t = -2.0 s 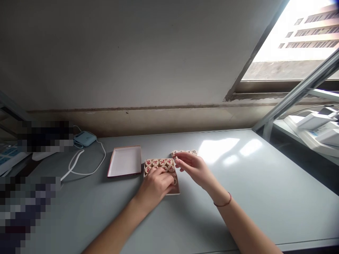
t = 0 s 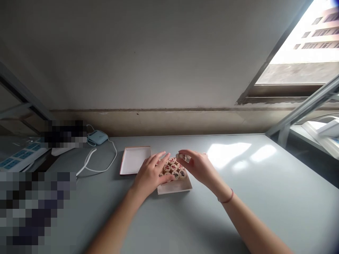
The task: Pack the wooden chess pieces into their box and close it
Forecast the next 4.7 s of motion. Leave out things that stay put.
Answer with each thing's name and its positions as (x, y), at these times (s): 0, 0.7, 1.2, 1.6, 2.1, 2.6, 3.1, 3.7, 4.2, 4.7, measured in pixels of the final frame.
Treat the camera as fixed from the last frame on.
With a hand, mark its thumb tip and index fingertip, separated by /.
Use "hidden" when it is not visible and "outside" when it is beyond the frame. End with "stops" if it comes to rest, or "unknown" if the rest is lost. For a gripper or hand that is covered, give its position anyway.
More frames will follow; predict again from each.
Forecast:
round wooden chess piece, black character: (181, 155) (163, 182) (162, 186) (162, 187) hidden hidden hidden hidden hidden hidden
round wooden chess piece, black character: (182, 159) (181, 165) (179, 168) (171, 178) (162, 186) stops
round wooden chess piece, black character: (192, 155) (192, 155) (192, 155) (192, 155) (192, 155) (192, 155) (191, 155) (190, 156) (190, 156) (170, 173)
round wooden chess piece, black character: (192, 158) (192, 158) (192, 158) (192, 158) (192, 158) (192, 158) (191, 159) (190, 161) (184, 166) (175, 174)
left hand: (174, 177)/(172, 156) (161, 186)/(161, 187) (159, 190)/(164, 192) (158, 187)/(166, 192) (154, 171)/(161, 173) (155, 171)/(161, 173) (160, 173)/(164, 176) (161, 174)/(166, 176) (161, 174)/(166, 176) (173, 177)/(177, 171)
right hand: (178, 159)/(177, 157) (179, 164)/(175, 163) (176, 168)/(174, 167) (176, 184)/(170, 181) (166, 189)/(166, 193) (176, 171)/(174, 172) (197, 162)/(187, 156) (191, 161)/(187, 157) (192, 159)/(187, 158) (173, 173)/(170, 170)

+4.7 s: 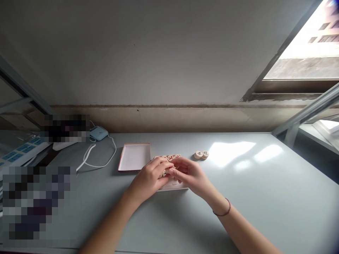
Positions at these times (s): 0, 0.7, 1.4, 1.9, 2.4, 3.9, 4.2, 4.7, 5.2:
round wooden chess piece, black character: (167, 171) (168, 183) (167, 185) hidden hidden hidden hidden hidden hidden
round wooden chess piece, black character: (173, 171) (178, 172) (173, 180) (168, 184) stops
round wooden chess piece, black character: (199, 153) (199, 153) (199, 153) (199, 153) hidden (172, 169) (177, 179) (177, 183) hidden
round wooden chess piece, black character: (199, 157) (199, 157) (199, 157) (199, 157) hidden hidden hidden (201, 159) (192, 160)
left hand: (171, 175)/(176, 169) (168, 191)/(169, 192) (162, 180)/(166, 183) (161, 181)/(164, 185) (162, 179)/(165, 182) (167, 172)/(175, 169) (177, 183)/(180, 181) (179, 187)/(178, 186) (179, 191)/(177, 187)
right hand: (170, 170)/(168, 168) (176, 176)/(172, 175) (172, 185)/(175, 185) (174, 183)/(172, 186) (188, 162)/(183, 158) (193, 159)/(190, 155) (204, 162)/(193, 158) (209, 164)/(198, 161) (191, 162)/(190, 161)

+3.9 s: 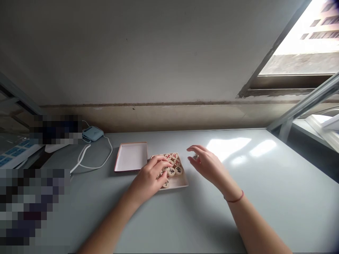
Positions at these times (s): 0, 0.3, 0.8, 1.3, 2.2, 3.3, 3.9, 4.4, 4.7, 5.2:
round wooden chess piece, black character: (168, 168) (173, 178) (173, 182) hidden hidden hidden hidden hidden hidden hidden
round wooden chess piece, black character: hidden hidden (197, 157) (188, 159) (174, 181) stops
round wooden chess piece, black character: (202, 151) (202, 151) (202, 151) (202, 151) (202, 151) (201, 152) (165, 172) (180, 179) (182, 181) hidden
round wooden chess piece, black character: (202, 154) (202, 154) (202, 154) (202, 154) (202, 154) (201, 156) (172, 170) (190, 157) (187, 162) (182, 180)
left hand: (164, 171)/(172, 168) (174, 182)/(177, 180) (176, 186)/(175, 185) (176, 190)/(174, 186) (164, 184)/(166, 183) (170, 185)/(167, 182) (172, 173)/(175, 164) (179, 182)/(178, 183) (182, 185)/(182, 184) (172, 191)/(170, 181)
right hand: (189, 157)/(186, 153) (200, 160)/(190, 156) (206, 161)/(195, 159) (187, 161)/(186, 159) (182, 180)/(179, 188) (201, 154)/(197, 153) (172, 169)/(171, 168) (187, 155)/(187, 152) (185, 166)/(183, 162) (188, 185)/(186, 184)

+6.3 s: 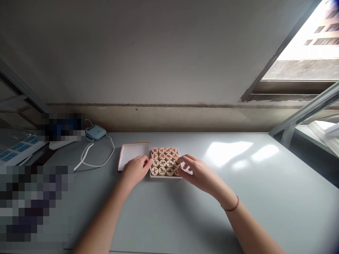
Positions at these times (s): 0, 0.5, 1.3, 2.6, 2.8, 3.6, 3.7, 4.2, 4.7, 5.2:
printed chess box lid with white interior: (134, 157) (133, 157) (165, 153) stops
left hand: (150, 160)/(147, 169) (148, 160)/(147, 169) (149, 155)/(153, 153) (144, 143)/(144, 141) (143, 144)/(144, 141) (143, 147)/(145, 144) stops
right hand: (179, 169)/(177, 168) (179, 167)/(177, 167) (179, 156)/(177, 149) (186, 144)/(186, 147) (186, 145)/(187, 149) stops

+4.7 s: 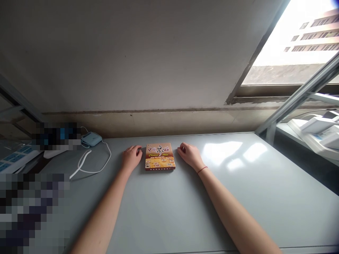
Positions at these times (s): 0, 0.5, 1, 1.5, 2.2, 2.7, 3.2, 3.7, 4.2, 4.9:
printed chess box lid with white interior: (160, 156) (160, 156) (160, 156) (156, 150) (127, 160) stops
round wooden chess piece, red character: hidden hidden hidden hidden (150, 146) hidden hidden hidden hidden (159, 149)
left hand: (139, 151)/(141, 148) (139, 151)/(141, 148) (143, 148)/(146, 145) (167, 162)/(157, 144) (133, 144)/(137, 138) (147, 153)/(147, 146) (149, 151)/(147, 151) (149, 149)/(147, 153) (149, 151)/(148, 153) (157, 150)/(158, 150)
right hand: (180, 149)/(181, 153) (181, 149)/(181, 152) (178, 146)/(178, 152) (169, 147)/(164, 142) (173, 150)/(171, 155) (173, 152)/(170, 156) (171, 154)/(169, 157) (172, 152)/(168, 155) (172, 152)/(168, 155) (164, 154)/(160, 149)

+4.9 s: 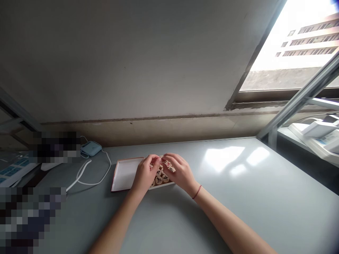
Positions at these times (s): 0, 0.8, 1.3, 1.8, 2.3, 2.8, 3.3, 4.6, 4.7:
round wooden chess piece, red character: (161, 159) (176, 149) stops
round wooden chess piece, red character: hidden hidden hidden hidden (147, 159) (158, 158) (176, 147) stops
left hand: (158, 159)/(159, 159) (145, 158)/(148, 158) (148, 161)/(148, 162) (148, 161)/(147, 163) (148, 161)/(149, 163) (157, 159)/(157, 158) (146, 160)/(149, 159) (155, 159)/(154, 162) (155, 159)/(154, 162)
right hand: (166, 163)/(161, 159) (179, 154)/(176, 149) (178, 154)/(177, 149) (178, 154)/(178, 149) (168, 160)/(166, 158) (162, 166)/(157, 162) (177, 151)/(175, 149) (173, 155)/(171, 156) (173, 156)/(170, 155)

